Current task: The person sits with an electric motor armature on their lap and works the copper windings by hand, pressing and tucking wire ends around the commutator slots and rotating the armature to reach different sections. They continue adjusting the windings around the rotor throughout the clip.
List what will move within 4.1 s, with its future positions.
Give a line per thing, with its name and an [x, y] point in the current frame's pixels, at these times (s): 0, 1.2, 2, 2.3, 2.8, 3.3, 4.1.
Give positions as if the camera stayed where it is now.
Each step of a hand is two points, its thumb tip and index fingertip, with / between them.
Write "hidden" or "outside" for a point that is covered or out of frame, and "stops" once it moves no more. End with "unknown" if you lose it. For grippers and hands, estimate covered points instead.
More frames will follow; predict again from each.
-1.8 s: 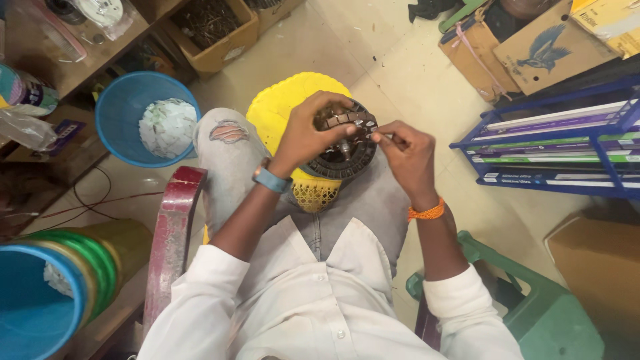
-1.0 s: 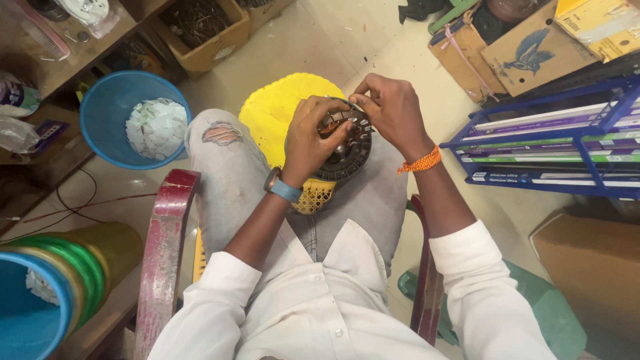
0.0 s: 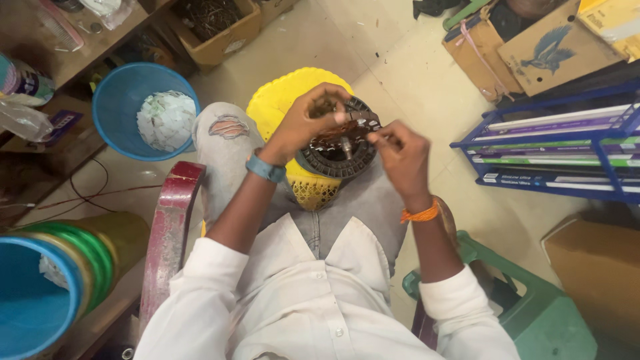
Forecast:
left hand: [346, 118]/[347, 101] [339, 105]/[343, 78] [349, 124]/[343, 110] [350, 124]/[344, 110] [322, 77]/[333, 64] [331, 108]/[335, 97] [337, 123]/[331, 105]
right hand: [371, 133]/[379, 137] [341, 111]/[356, 108] [374, 105]/[378, 105] [353, 94]/[361, 91] [339, 92]/[345, 83] [332, 134]/[344, 133] [366, 126]/[367, 121]

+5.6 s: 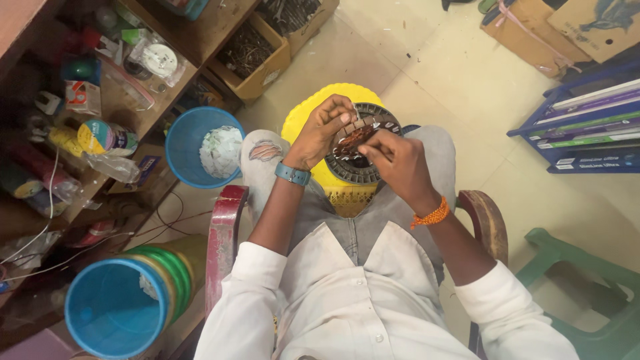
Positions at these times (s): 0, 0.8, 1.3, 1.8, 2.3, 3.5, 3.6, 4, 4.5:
left hand: [353, 112]/[354, 104] [370, 129]/[363, 117] [355, 105]/[358, 83] [360, 110]/[358, 76] [360, 113]/[358, 98] [374, 124]/[364, 113] [374, 124]/[364, 113] [349, 100]/[349, 81] [361, 112]/[363, 86]
right hand: [363, 147]/[371, 149] [375, 104]/[384, 102] [360, 105]/[371, 94] [356, 111]/[371, 106] [386, 133]/[391, 132] [379, 107]/[391, 104] [378, 107]/[389, 102] [364, 106]/[378, 91] [366, 135]/[376, 132]

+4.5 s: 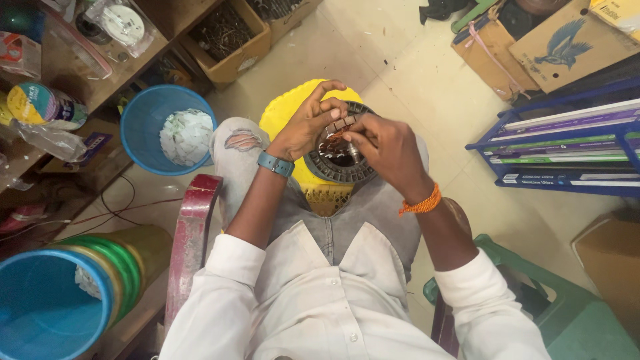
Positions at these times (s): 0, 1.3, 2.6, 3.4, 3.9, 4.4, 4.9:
left hand: [345, 111]/[348, 85] [359, 127]/[345, 110] [347, 123]/[349, 107] [356, 119]/[350, 95] [350, 110]/[340, 68] [343, 111]/[350, 96] [361, 130]/[352, 111]
right hand: [349, 135]/[358, 132] [364, 98]/[373, 95] [387, 127]/[398, 131] [358, 105]/[369, 98] [351, 106]/[362, 97] [348, 143]/[356, 140] [384, 120]/[390, 123]

